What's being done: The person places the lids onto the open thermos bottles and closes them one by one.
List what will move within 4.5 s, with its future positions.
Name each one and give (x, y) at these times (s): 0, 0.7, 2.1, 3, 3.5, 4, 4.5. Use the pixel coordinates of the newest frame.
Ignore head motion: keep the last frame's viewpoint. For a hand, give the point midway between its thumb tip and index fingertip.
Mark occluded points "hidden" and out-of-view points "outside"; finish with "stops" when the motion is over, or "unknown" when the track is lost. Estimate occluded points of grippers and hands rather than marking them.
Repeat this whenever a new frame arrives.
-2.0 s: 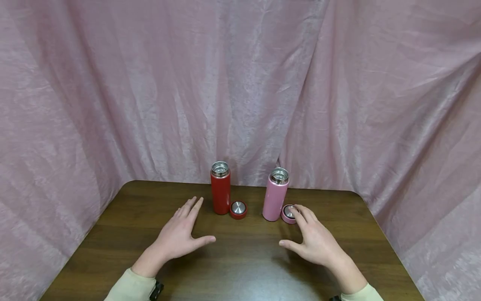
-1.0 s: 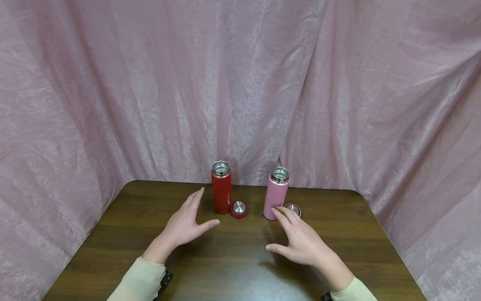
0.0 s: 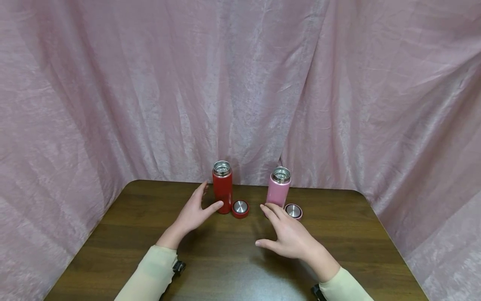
left hand: (212, 190) (213, 184) (222, 179) (225, 182) stops
right hand: (257, 223) (248, 215) (236, 206) (233, 202) (233, 205) stops

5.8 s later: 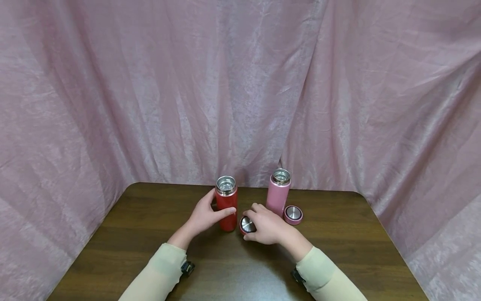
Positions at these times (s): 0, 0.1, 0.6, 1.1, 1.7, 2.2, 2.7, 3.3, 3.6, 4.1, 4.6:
red thermos bottle: (227, 205) (228, 207) (234, 217) (243, 227) (252, 235) (255, 241) stops
red lid with steel top: (247, 225) (250, 226) (259, 230) (269, 226) (277, 217) (279, 208) (280, 205) (275, 206) (270, 210) (265, 214) (262, 215)
left hand: (229, 200) (231, 202) (238, 212) (248, 222) (256, 231) (259, 235) stops
right hand: (242, 225) (243, 227) (254, 230) (262, 226) (270, 218) (270, 212) (269, 209) (265, 209) (261, 214) (257, 218) (253, 218)

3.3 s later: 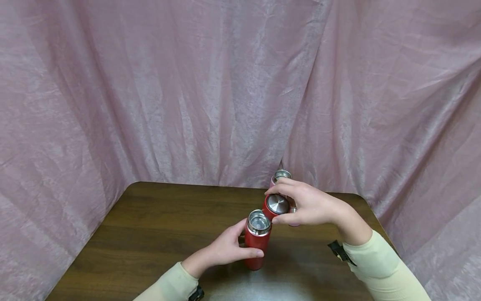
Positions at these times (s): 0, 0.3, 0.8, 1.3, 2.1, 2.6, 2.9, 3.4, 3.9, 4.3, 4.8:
red lid with steel top: (277, 207) (272, 211) (267, 215) (264, 216) (261, 217) stops
right hand: (267, 210) (263, 215) (258, 219) (255, 219) stops

